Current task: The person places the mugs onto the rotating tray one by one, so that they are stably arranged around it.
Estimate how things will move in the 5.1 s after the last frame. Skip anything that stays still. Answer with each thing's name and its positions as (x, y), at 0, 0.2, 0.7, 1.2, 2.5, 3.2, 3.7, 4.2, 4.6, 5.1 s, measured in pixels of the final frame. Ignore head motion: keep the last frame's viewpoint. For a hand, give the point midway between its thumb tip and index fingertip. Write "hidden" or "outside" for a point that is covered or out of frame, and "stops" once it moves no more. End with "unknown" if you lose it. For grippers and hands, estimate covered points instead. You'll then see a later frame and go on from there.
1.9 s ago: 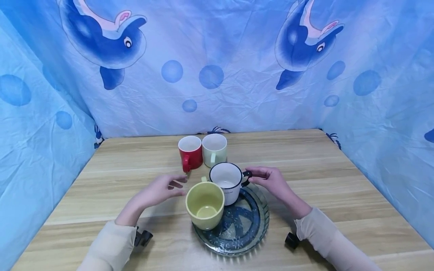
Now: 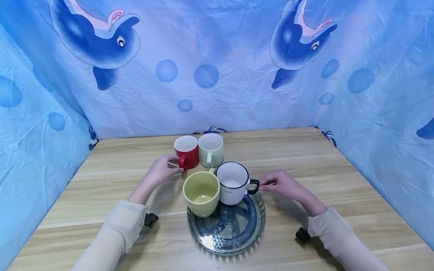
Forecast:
red mug: (186, 151) (186, 151) (187, 151) (187, 152) (179, 155) (178, 156) (168, 157) (166, 161) (164, 166) (160, 178)
yellow-green mug: (201, 193) (203, 190) (205, 187) (208, 183) stops
left hand: (176, 165) (176, 165) (177, 165) (178, 166) (162, 161) (159, 162) (147, 163) (143, 167) (137, 172) (131, 184)
right hand: (255, 190) (258, 190) (253, 191) (253, 197) stops

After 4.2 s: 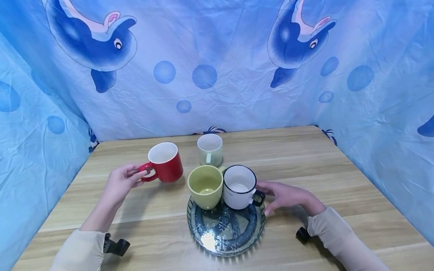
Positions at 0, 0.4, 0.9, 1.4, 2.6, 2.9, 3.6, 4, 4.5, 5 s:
red mug: (165, 163) (162, 167) (159, 180) (162, 190) (187, 211) (193, 214) (199, 216) (203, 217) (207, 218) (210, 219)
left hand: (142, 169) (136, 174) (130, 186) (133, 197) (156, 212) (163, 214) (171, 215) (176, 214) (180, 217) (183, 216)

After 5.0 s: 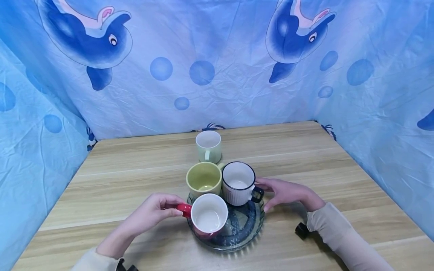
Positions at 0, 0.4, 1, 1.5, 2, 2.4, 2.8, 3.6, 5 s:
red mug: (209, 216) (209, 216) (209, 217) (208, 217) (206, 215) (205, 215) (205, 215) (203, 209) (202, 196)
yellow-green mug: (204, 180) (204, 180) (204, 180) (205, 179) (207, 177) (207, 176) (208, 176) (213, 174) (225, 172)
white mug with black rim: (238, 183) (238, 183) (238, 183) (239, 183) (241, 185) (241, 185) (241, 185) (245, 190) (248, 200)
left hand: (182, 213) (185, 210) (186, 203) (184, 201) (185, 197) (186, 196) (185, 195) (185, 189) (182, 170)

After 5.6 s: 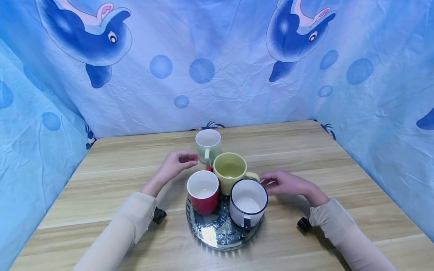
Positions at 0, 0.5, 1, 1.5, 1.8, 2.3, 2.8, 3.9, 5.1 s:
red mug: (203, 192) (203, 191) (208, 185) (210, 184) (210, 184) (210, 184) (210, 184) (215, 180) (215, 176)
pale green mug: (208, 145) (208, 145) (209, 145) (212, 147) (214, 149) (212, 147) (210, 147) (208, 149) (185, 158)
yellow-green mug: (230, 171) (232, 171) (239, 173) (242, 174) (242, 174) (242, 174) (242, 174) (247, 180) (246, 178)
white mug with black rim: (248, 202) (248, 204) (246, 211) (245, 214) (245, 214) (245, 214) (245, 214) (239, 218) (238, 217)
left hand: (193, 160) (201, 158) (204, 158) (201, 160) (198, 159) (193, 155) (191, 154) (186, 153) (158, 163)

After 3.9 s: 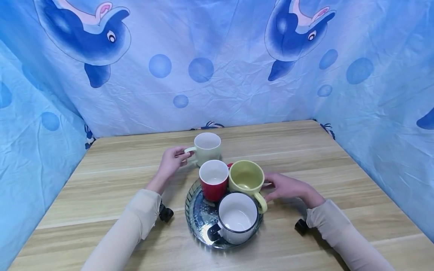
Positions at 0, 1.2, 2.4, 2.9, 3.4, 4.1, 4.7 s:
pale green mug: (207, 148) (184, 158) (174, 176) (186, 192) (193, 195) (198, 201) (199, 202)
left hand: (185, 153) (157, 163) (143, 178) (153, 188) (161, 189) (168, 190) (171, 191)

